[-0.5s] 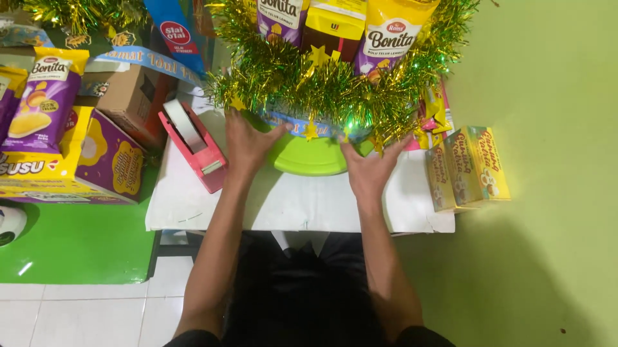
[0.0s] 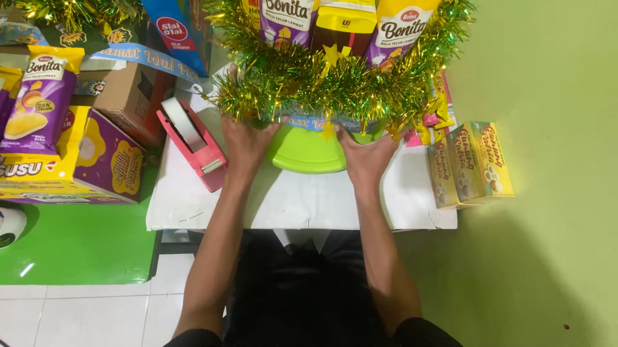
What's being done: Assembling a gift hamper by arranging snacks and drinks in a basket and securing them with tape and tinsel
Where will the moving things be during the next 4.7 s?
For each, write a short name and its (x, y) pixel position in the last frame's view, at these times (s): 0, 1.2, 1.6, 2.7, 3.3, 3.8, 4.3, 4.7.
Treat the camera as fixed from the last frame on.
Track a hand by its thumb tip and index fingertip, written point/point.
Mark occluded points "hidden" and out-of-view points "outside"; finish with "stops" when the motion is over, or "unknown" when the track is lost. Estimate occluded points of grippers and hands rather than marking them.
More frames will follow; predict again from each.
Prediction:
round green turntable: (311, 130) (311, 130) (311, 130) (311, 130) (311, 130) (305, 129) (299, 127) (295, 125)
left hand: (292, 115)/(237, 72) (278, 121)/(258, 92) (279, 114)/(237, 74) (335, 154)/(325, 129) (328, 152)/(325, 130) (326, 154)/(323, 140) (314, 152)/(312, 133) (305, 146)/(299, 124)
right hand: (336, 121)/(361, 135) (336, 122)/(390, 115) (358, 137)/(417, 116) (443, 102)/(449, 70) (432, 93)/(434, 68) (431, 102)/(433, 73) (430, 119)/(436, 91) (428, 132)/(429, 105)

